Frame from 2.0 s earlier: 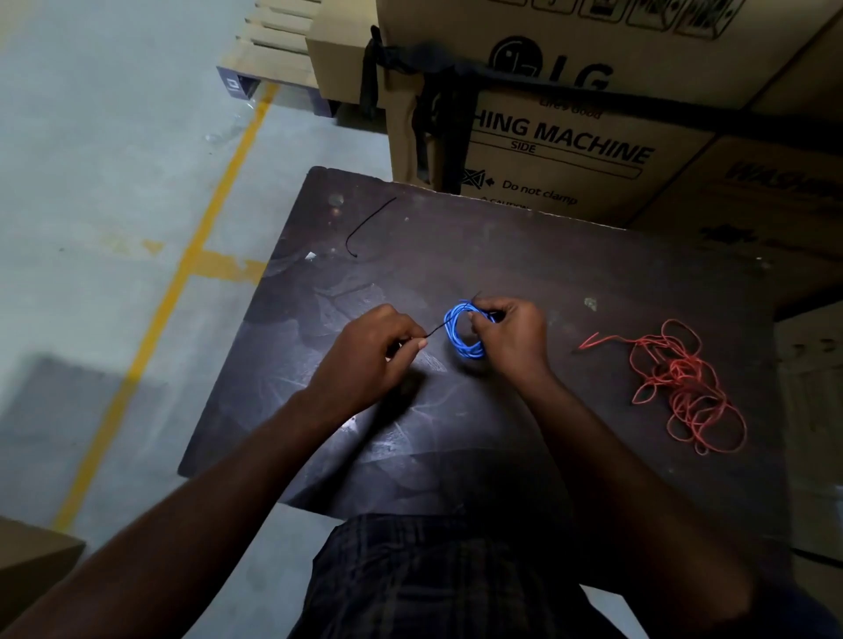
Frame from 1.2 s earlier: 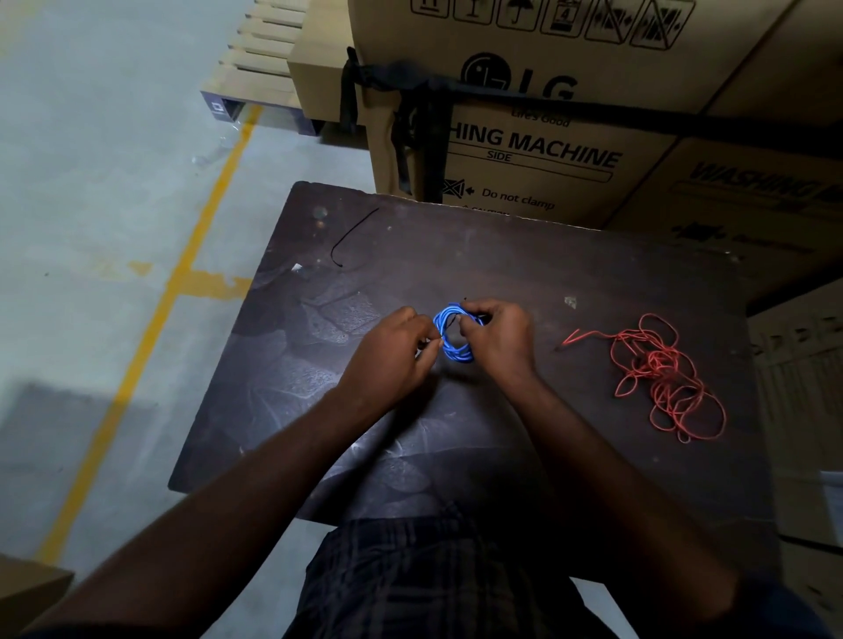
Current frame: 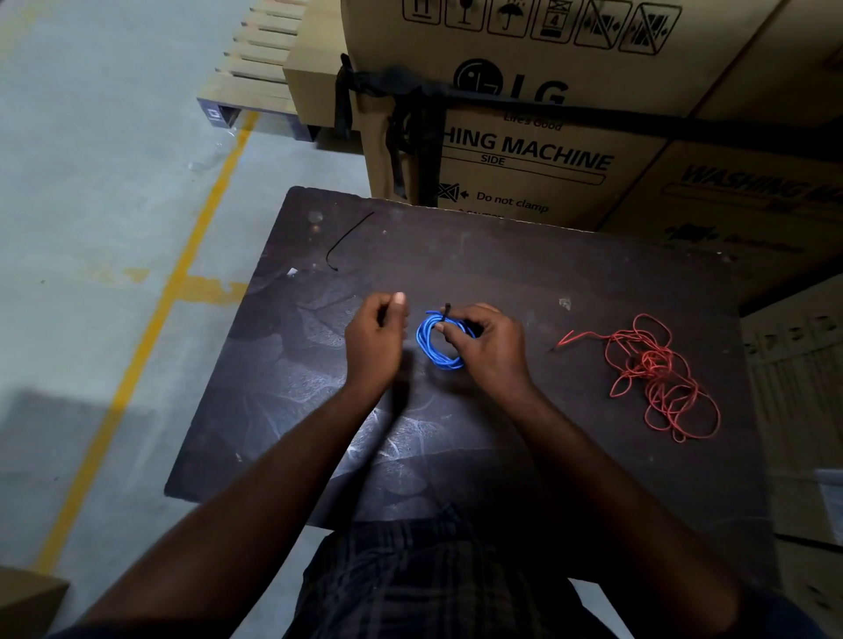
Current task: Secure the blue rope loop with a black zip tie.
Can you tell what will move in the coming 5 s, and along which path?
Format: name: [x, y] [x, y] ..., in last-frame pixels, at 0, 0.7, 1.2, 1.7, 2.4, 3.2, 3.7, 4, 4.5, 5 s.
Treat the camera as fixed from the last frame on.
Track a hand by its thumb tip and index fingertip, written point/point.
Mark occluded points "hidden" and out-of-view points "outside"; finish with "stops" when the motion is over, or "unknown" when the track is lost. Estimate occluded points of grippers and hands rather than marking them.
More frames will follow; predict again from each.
blue rope coil: [441, 341] [444, 347] [454, 357] [463, 354] [472, 358] [472, 359] [473, 355] [473, 359] [475, 360] [481, 365]
black zip tie: [445, 315] [424, 308] [417, 335] [442, 321] [450, 319] [444, 324] [444, 320] [445, 324] stops
left hand: [400, 298]/[406, 311] [417, 301]/[417, 295] [424, 311]/[433, 306] [435, 306]/[448, 301] [446, 303]/[459, 298] [442, 302]/[453, 298] [441, 299]/[452, 294] [443, 301]/[454, 297] [442, 311]/[451, 304] [446, 312]/[454, 308]
right hand: [442, 325]/[443, 314] [443, 333]/[442, 321] [445, 338]/[439, 322] [453, 326]/[449, 321] [459, 324]/[454, 329] [458, 307]/[451, 325] [461, 302]/[454, 321] [461, 308]/[453, 328] [462, 308]/[458, 330] [462, 318]/[461, 340]

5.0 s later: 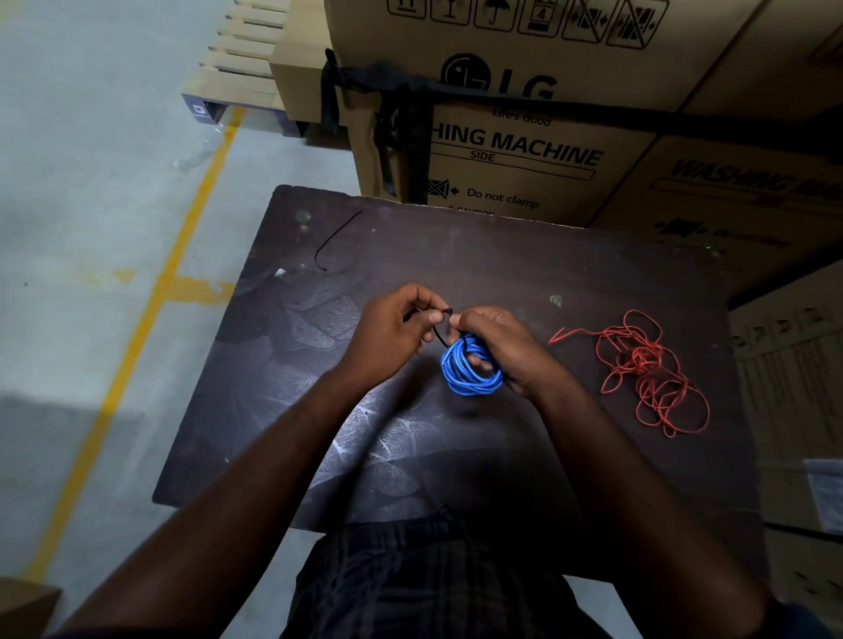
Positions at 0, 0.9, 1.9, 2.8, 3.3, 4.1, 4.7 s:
blue rope coil: [470, 366] [484, 379] [471, 376] [468, 369] [456, 381] [447, 367] [423, 370]
black zip tie: [439, 328] [462, 340] [445, 311] [447, 299] [431, 320] [442, 304] [414, 317]
left hand: [435, 313]/[443, 309] [456, 326]/[468, 317] [423, 269]/[430, 275] [459, 316]/[458, 316] [444, 329]/[447, 334] [439, 350]/[442, 360] [413, 356]/[411, 356]
right hand: [451, 319]/[450, 342] [465, 327]/[466, 352] [459, 340]/[452, 337] [459, 338]/[461, 344] [449, 352]/[445, 359] [445, 343]/[441, 342] [421, 350]/[416, 347]

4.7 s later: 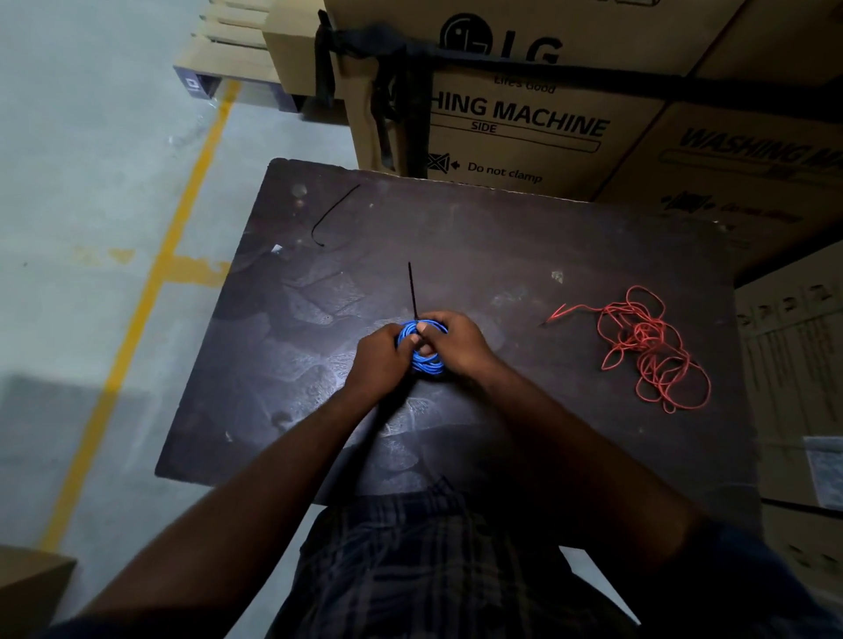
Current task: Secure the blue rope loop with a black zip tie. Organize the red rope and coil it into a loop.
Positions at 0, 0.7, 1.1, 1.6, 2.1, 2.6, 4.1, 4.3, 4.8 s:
blue rope coil: [421, 347] [314, 308] stops
black zip tie: [412, 292] [288, 270] stops
red rope: [648, 344] [648, 344] [648, 344] [648, 344] [648, 344] [648, 344] [579, 343] [576, 345] [572, 329]
left hand: [411, 332]/[409, 332] [301, 296]/[303, 319] [293, 287]/[296, 309] [293, 310]/[300, 324] [414, 345]/[409, 339] [534, 367]/[523, 359] [491, 373]/[491, 339] [483, 363]/[491, 345] [531, 386]/[531, 347]
right hand: [419, 326]/[415, 323] [399, 348]/[401, 342] [412, 341]/[414, 337] [425, 351]/[425, 343] [473, 355]/[472, 350] [589, 353]/[579, 352] [604, 373]/[606, 346] [599, 363]/[600, 349] [580, 385]/[577, 348]

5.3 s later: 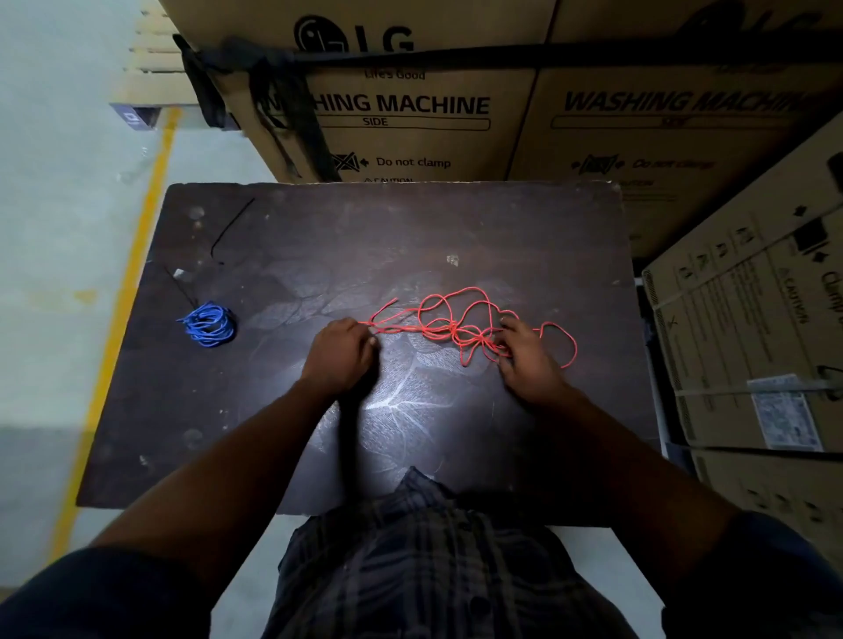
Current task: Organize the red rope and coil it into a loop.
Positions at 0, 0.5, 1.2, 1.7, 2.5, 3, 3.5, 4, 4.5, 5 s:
red rope: [461, 328] [453, 333] [444, 342] [419, 353] [449, 342] [447, 348] [440, 340] [432, 335] [411, 334] [402, 322]
left hand: [371, 341]/[368, 343] [420, 371]/[432, 329] [404, 348]/[411, 330] [391, 380]/[382, 352] [429, 375]/[435, 337] [422, 352]/[429, 331] [419, 402]/[435, 353] [431, 371]/[438, 358] [413, 389]/[414, 372] [412, 352]/[400, 365]
right hand: [503, 359]/[494, 344] [487, 360]/[486, 359] [477, 352]/[482, 353] [489, 358]/[504, 363] [486, 356]/[504, 365] [492, 354]/[476, 338] [474, 391]/[502, 329] [488, 369]/[489, 341] [500, 371]/[505, 357] [494, 368]/[500, 371]

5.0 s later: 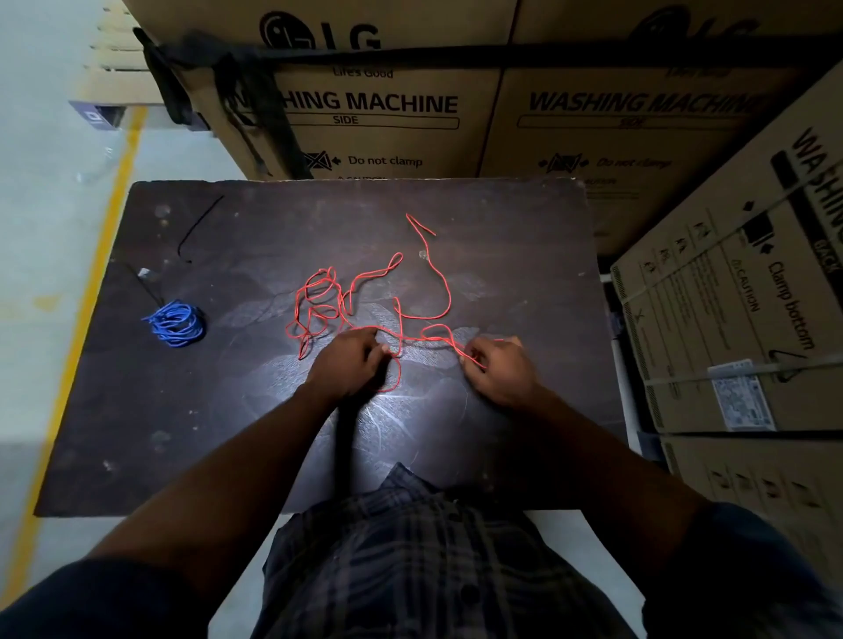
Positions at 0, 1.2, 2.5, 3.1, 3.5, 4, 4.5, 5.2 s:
red rope: [375, 316] [368, 317] [335, 313] [318, 308] [309, 310] [304, 310] [316, 309] [343, 334]
left hand: [385, 345]/[373, 359] [360, 356]/[369, 355] [416, 326]/[413, 320] [389, 278]/[395, 289] [383, 278]/[388, 286] [393, 287]/[393, 316] [422, 330]/[425, 348] [376, 288]/[373, 293]
right hand: [466, 359]/[472, 362] [526, 339]/[516, 343] [457, 311]/[455, 313] [416, 327]/[397, 327] [398, 300]/[383, 317] [407, 308]/[395, 322] [432, 247]/[415, 231] [390, 310]/[377, 322]

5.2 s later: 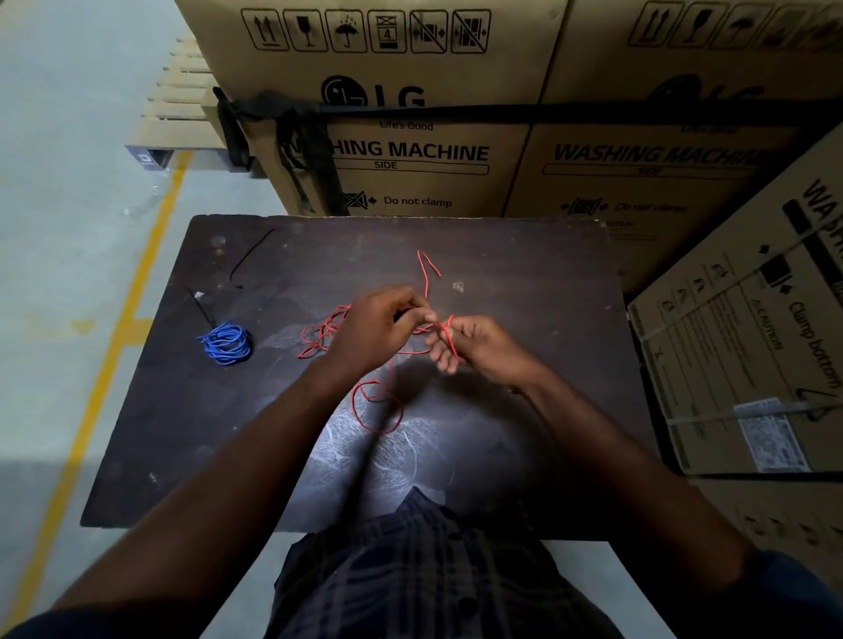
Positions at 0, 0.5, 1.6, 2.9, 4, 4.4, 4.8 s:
red rope: [395, 353] [390, 353] [397, 351] [398, 376] [451, 341] [442, 351] [467, 322]
left hand: [429, 311]/[426, 315] [427, 305]/[424, 311] [427, 297]/[426, 315] [422, 297]/[424, 308] [436, 307]/[438, 316] [450, 303]/[446, 320] [461, 327]/[447, 347]
right hand: [438, 332]/[427, 343] [435, 340]/[413, 341] [441, 308]/[432, 331] [435, 343]/[416, 366] [452, 320]/[446, 351] [447, 301]/[455, 325] [501, 236]/[483, 246]

